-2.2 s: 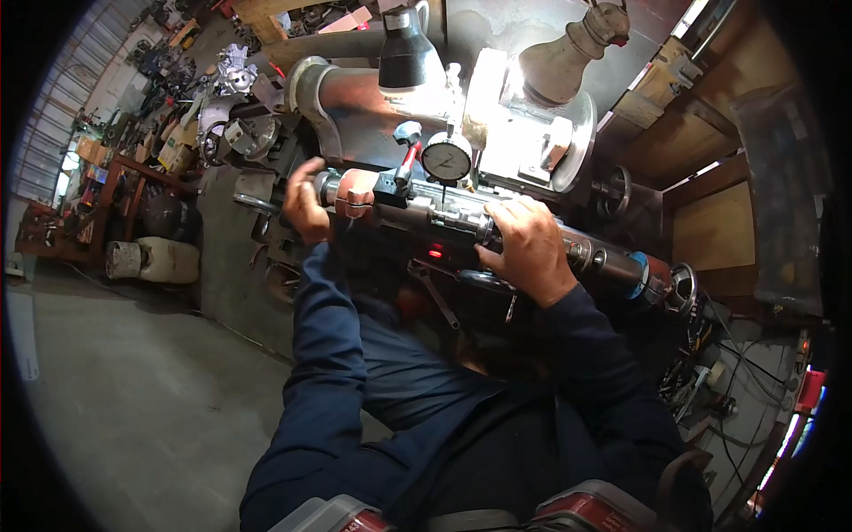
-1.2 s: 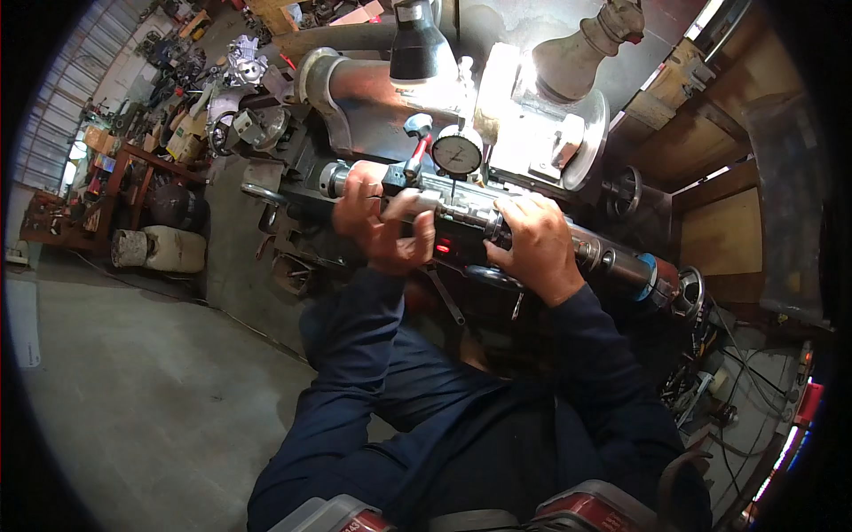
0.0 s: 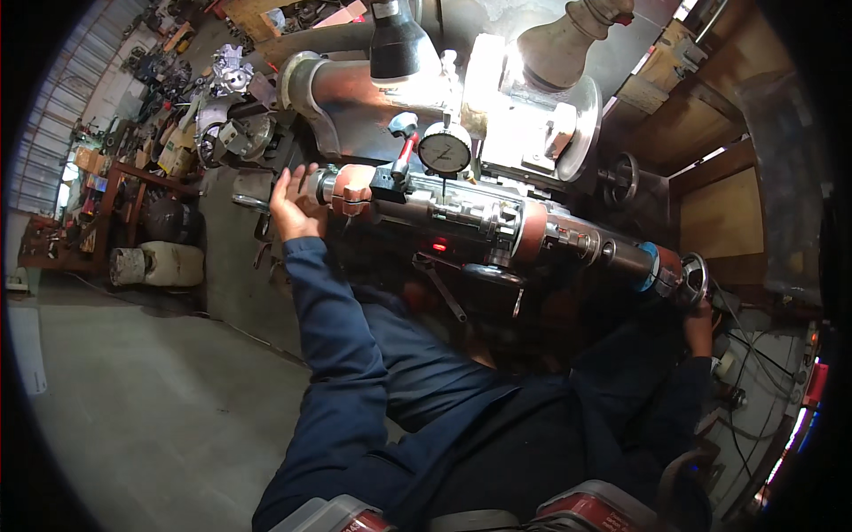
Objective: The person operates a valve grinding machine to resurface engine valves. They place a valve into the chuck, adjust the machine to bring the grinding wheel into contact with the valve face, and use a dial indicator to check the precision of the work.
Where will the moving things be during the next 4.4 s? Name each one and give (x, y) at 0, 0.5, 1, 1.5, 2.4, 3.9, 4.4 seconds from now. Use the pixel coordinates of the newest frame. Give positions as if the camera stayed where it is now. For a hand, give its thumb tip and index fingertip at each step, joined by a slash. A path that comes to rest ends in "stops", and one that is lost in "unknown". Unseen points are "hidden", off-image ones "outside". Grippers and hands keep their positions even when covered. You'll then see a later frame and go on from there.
left hand: (284, 173)/(299, 170) (299, 182)/(314, 175) (304, 171)/(320, 167) (294, 167)/(318, 155) (316, 177)/(317, 165) (430, 215)/(435, 214) (438, 213)/(440, 212)
right hand: (685, 298)/(683, 290) (707, 284)/(703, 286) (690, 273)/(683, 271) (703, 298)/(698, 294) (646, 245)/(647, 223) (684, 280)/(679, 275) (710, 276)/(702, 274)

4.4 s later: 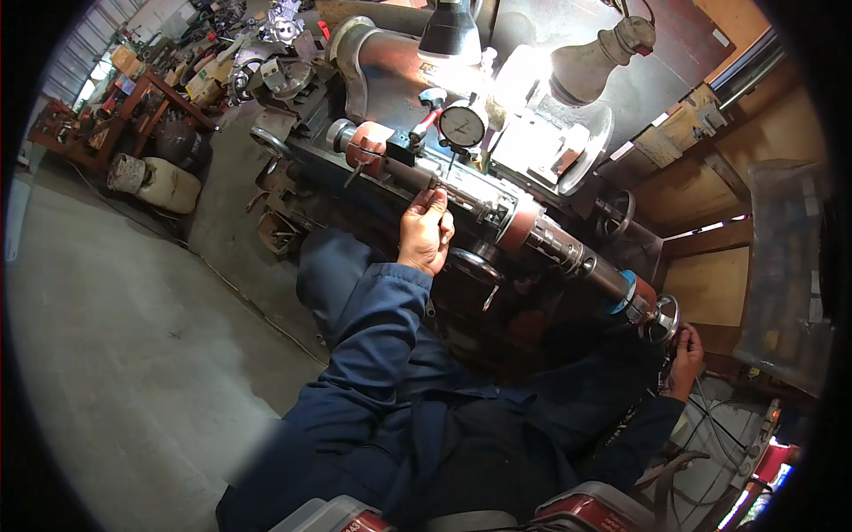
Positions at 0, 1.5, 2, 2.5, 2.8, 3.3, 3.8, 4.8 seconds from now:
steel camshaft: (465, 199) hidden hidden hidden (444, 197) (473, 206) (488, 203) (485, 204)
blue and black marker: hidden hidden hidden hidden (680, 457) (742, 373) (482, 189) hidden
left hand: (441, 193)/(442, 193) (403, 181)/(407, 186) (401, 153)/(412, 164) (420, 165)/(432, 172) (430, 184)/(441, 188) (464, 188)/(462, 195) (481, 205)/(481, 197) (462, 181)/(457, 189)
right hand: (682, 329)/(674, 326) (724, 422)/(730, 412) (634, 474)/(633, 468) (638, 432)/(646, 426) (666, 445)/(676, 440) (756, 384)/(754, 361) (479, 204)/(494, 170) (674, 341)/(680, 329)

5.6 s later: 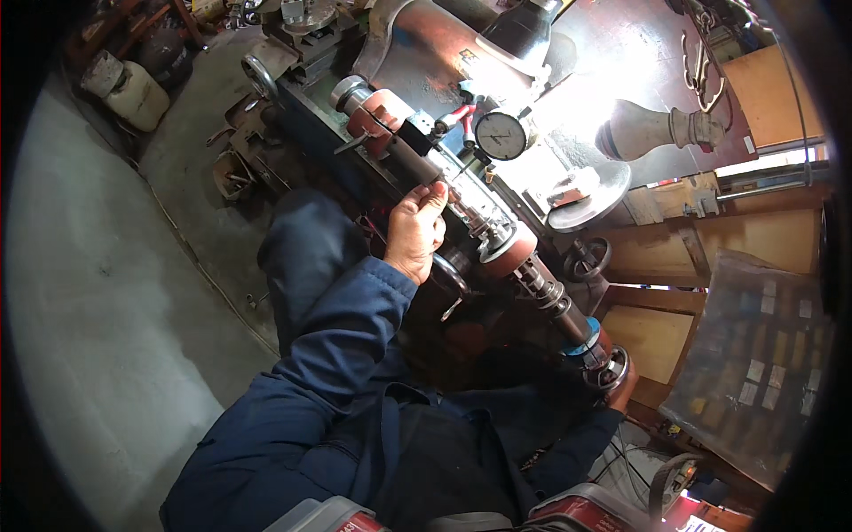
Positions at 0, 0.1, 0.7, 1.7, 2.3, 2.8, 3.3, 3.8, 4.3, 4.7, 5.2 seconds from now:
blue and black marker: hidden hidden hidden hidden (671, 370) (527, 211) (478, 193) (544, 230) hidden hidden hidden
left hand: (440, 184)/(445, 190) (441, 183)/(446, 191) (446, 189)/(447, 193) (443, 193)/(443, 195) (468, 194)/(466, 194) (472, 207)/(479, 201) (483, 217)/(486, 208) (483, 214)/(487, 200) (477, 210)/(479, 199) (469, 198)/(465, 193) (452, 185)/(456, 190)
right hand: (625, 354)/(618, 350) (617, 357)/(613, 352) (599, 388)/(593, 391) (627, 354)/(618, 351) (679, 370)/(698, 358) (542, 234)/(581, 204) (473, 199)/(494, 169) (569, 245)/(609, 222) (627, 385)/(633, 372) (607, 370)/(610, 359) (605, 395)/(604, 392)

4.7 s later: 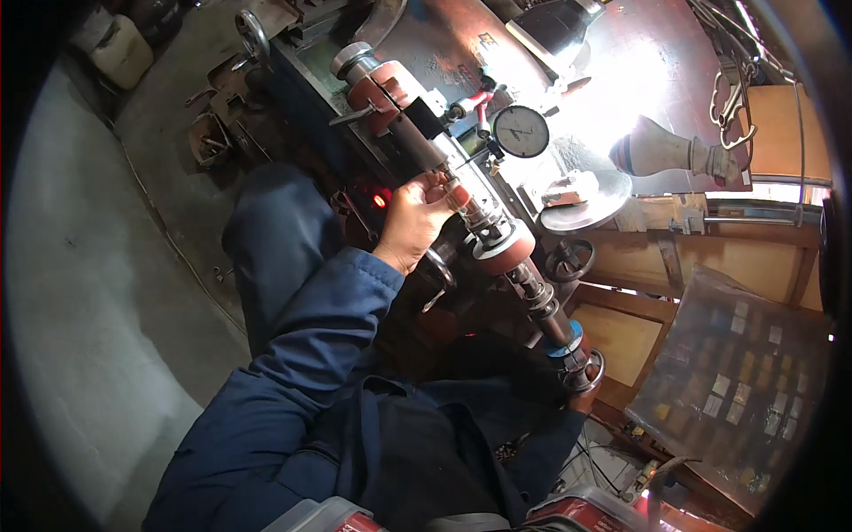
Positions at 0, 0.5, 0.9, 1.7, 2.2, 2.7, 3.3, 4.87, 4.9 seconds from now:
dial indicator on magnetic stand: (509, 128) (509, 128) (509, 128) (509, 128) (410, 36) (615, 409) hidden hidden hidden
steel camshaft: (470, 207) (469, 204) (466, 205) (470, 192) (470, 192) (470, 192) (470, 192) (492, 175) (495, 176)
steel spindle cradle with orange housings: (506, 249) (506, 249) (506, 249) (506, 249) (506, 249) (506, 249) (506, 249) (531, 221) (532, 222)
left hand: (466, 189)/(461, 182) (450, 173)/(452, 178) (445, 180)/(445, 180) (375, 148)/(373, 105) (393, 42)/(394, 6) (552, 381)/(561, 331) (320, 8)/(313, 0) (464, 59)/(457, 51) (467, 60)/(461, 51)
right hand: (578, 368)/(581, 358) (575, 393)/(574, 389) (607, 365)/(600, 361) (534, 450)/(545, 449) (532, 409)/(545, 401) (546, 402)/(607, 401) (526, 443)/(529, 438) (628, 231)/(620, 232) (638, 258)/(633, 259)

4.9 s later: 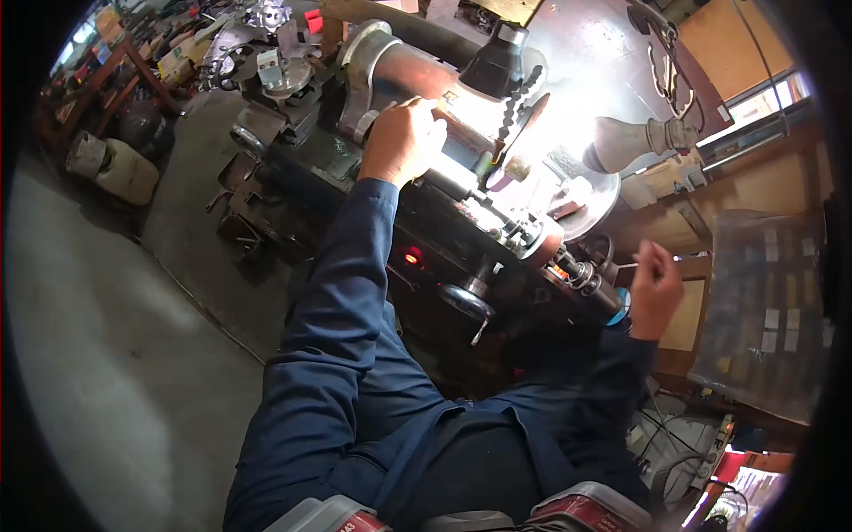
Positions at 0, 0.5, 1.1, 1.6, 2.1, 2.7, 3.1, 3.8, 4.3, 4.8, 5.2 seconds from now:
steel camshaft: (498, 215) (485, 211) (486, 207) (479, 209) (466, 206) (473, 214) (477, 211) (473, 209) (489, 209) (470, 213) (476, 212)
chrome spindle handwheel with crank: hidden (643, 328) (641, 329) (643, 324) (662, 294) (656, 309) (656, 309) (659, 307) stops
steel spindle cradle with orange housings: (542, 242) (533, 237) (508, 242) (501, 243) (492, 242) (503, 248) (501, 248) (494, 247) (504, 247) stops
left hand: (442, 124)/(435, 115) (436, 121)/(427, 102) (404, 120)/(402, 106) (386, 119)/(383, 105) (430, 176)/(418, 171) (444, 190)/(454, 222) (459, 184)/(468, 214) (456, 182)/(460, 215) (496, 237)/(507, 210) (451, 193)/(463, 223) (458, 194)/(470, 222)
right hand: (643, 241)/(641, 243) (653, 319)/(659, 313) (650, 327)/(654, 319) (651, 325)/(654, 316) (638, 309)/(651, 290) (561, 284)/(571, 261) (558, 285)/(569, 271) (559, 281)/(565, 279) (565, 276)/(577, 260) (558, 283)/(572, 259) (572, 272)/(570, 267)

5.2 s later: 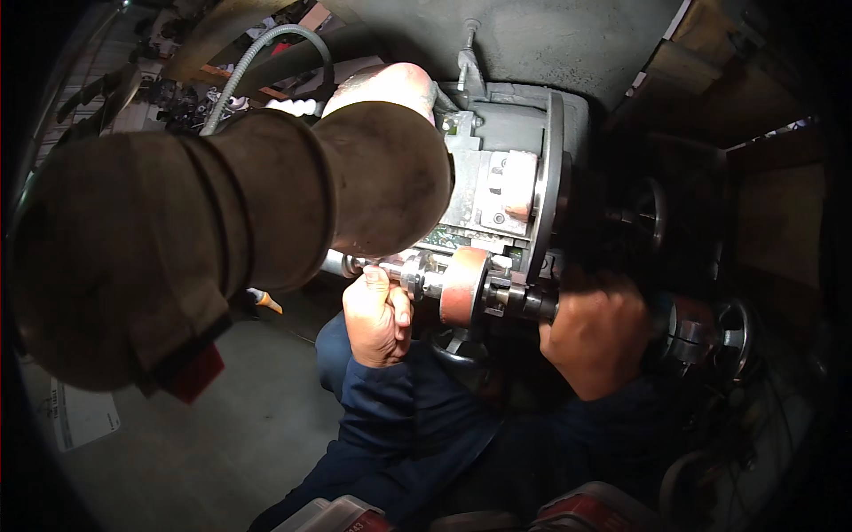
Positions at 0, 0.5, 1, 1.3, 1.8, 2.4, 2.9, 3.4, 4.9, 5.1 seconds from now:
steel camshaft: (398, 273) (397, 268) (396, 277) (398, 274) (414, 282) (416, 273) (416, 276) (393, 273) (389, 269) (385, 271)
chrome spindle handwheel with crank: (732, 339) (737, 339) (733, 338) (732, 345) (724, 362) (722, 356) (723, 356) (726, 353) (734, 336) (735, 336)
steel spindle cradle with orange housings: (465, 286) (461, 285) (463, 288) (465, 284) (461, 285) (462, 273) (461, 276) (462, 267) (450, 285) (443, 288)
left hand: (367, 264)/(401, 283) (360, 266)/(395, 275) (370, 265)/(398, 286) (411, 297)/(386, 302) (414, 284)/(412, 253) (423, 264)/(418, 249) (418, 263)/(416, 250) (305, 264)/(273, 245) (273, 243)/(274, 225) (270, 236)/(268, 224)
right hand: (573, 299)/(569, 291) (562, 299)/(557, 288) (569, 303)/(576, 287) (567, 299)/(577, 292) (570, 294)/(569, 308) (563, 298)/(567, 302) (561, 301)/(566, 304) (557, 295)/(569, 291) (558, 316)/(572, 278) (557, 321)/(569, 275)

